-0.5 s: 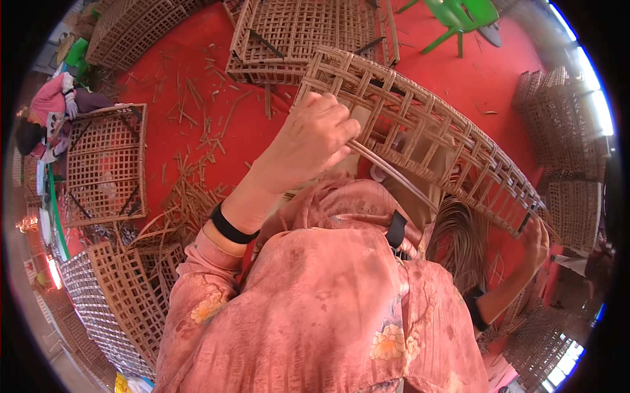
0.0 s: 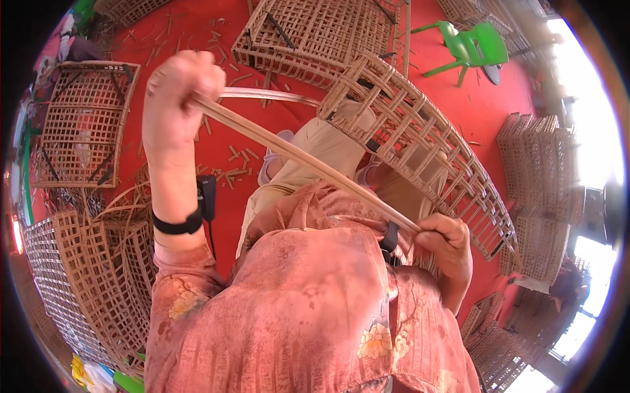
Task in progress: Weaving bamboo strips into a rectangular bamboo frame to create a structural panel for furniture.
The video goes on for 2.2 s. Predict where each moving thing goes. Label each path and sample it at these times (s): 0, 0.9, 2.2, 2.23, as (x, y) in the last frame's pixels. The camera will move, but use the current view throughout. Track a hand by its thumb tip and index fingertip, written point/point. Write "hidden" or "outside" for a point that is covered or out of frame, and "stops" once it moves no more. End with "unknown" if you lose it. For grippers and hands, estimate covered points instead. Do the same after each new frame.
long bamboo weaving strips: (300, 157) (273, 148) (272, 79) (270, 79)
left hand: (188, 67)/(210, 95) (251, 107)/(249, 87) (309, 108)/(303, 110) (309, 106)/(303, 108)
right hand: (415, 237)/(410, 235) (319, 166)/(322, 171) (356, 131)/(357, 122) (356, 129)/(357, 120)

